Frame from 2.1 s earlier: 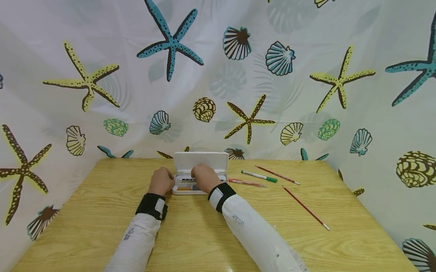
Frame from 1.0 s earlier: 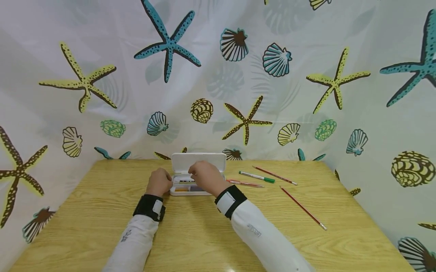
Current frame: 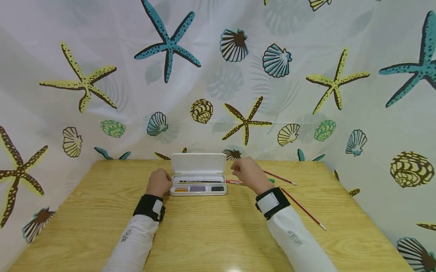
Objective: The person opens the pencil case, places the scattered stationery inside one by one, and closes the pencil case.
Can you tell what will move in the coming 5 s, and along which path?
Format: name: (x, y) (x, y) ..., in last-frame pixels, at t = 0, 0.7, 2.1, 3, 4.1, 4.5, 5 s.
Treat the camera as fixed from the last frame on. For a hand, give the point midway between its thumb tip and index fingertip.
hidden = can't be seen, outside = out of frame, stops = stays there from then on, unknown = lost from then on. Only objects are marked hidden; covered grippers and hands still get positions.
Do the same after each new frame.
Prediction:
pink pen: (244, 184) (243, 183) (245, 186) (233, 175) (200, 175) (198, 176) (196, 178)
right hand: (232, 170) (241, 181) (245, 184) (234, 173) (205, 174) (202, 175) (200, 175)

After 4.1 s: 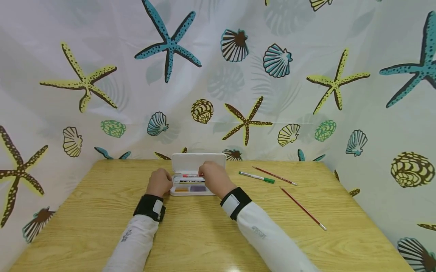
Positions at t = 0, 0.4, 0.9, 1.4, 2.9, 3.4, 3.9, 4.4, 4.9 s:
right hand: (205, 174) (202, 175) (200, 175) (199, 176) (210, 158) (231, 159) (243, 166) (249, 172) (250, 173)

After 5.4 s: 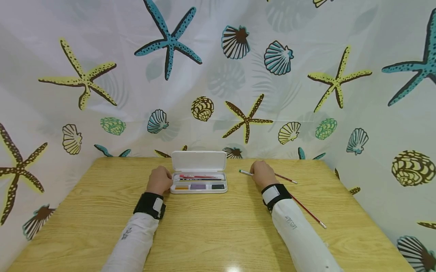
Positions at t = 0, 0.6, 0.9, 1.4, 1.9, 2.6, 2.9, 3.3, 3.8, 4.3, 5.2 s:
white pen with green cap: (256, 175) (256, 178) (255, 176) (247, 166) (234, 164) (215, 170) (209, 172) (200, 175) (197, 178) stops
right hand: (252, 173) (252, 174) (251, 171) (243, 163) (232, 162) (214, 167) (209, 169) (202, 172) (196, 173) (197, 174) (219, 172)

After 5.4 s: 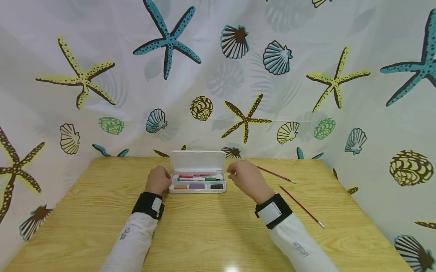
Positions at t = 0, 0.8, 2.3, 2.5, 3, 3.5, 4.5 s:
red pencil: (301, 206) (301, 206) (301, 205) (301, 205) (300, 205) (289, 193) (249, 177)
right hand: (229, 173) (274, 170) (290, 195) (290, 195) (290, 195) (282, 184) (243, 173)

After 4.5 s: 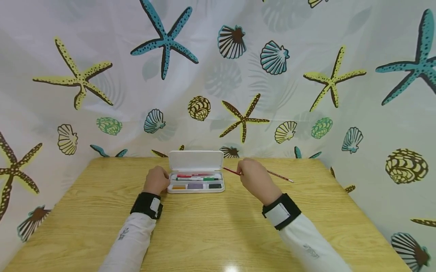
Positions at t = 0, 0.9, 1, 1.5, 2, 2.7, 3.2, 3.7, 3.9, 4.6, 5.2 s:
red pencil: (247, 177) (204, 169) (201, 169) (197, 174) stops
right hand: (241, 172) (200, 166) (198, 168) (194, 172) (193, 172) (194, 172) (194, 173) (197, 173) (201, 167) (231, 159) (258, 165)

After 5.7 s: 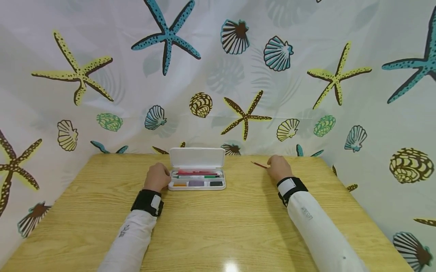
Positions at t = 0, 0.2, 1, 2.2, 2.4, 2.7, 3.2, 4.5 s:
red pencil: (272, 170) (273, 171) (273, 176) (262, 166) (257, 164) (244, 164) (227, 163) (195, 166)
right hand: (267, 164) (266, 167) (267, 170) (256, 163) (251, 161) (240, 162) (226, 162) (195, 164)

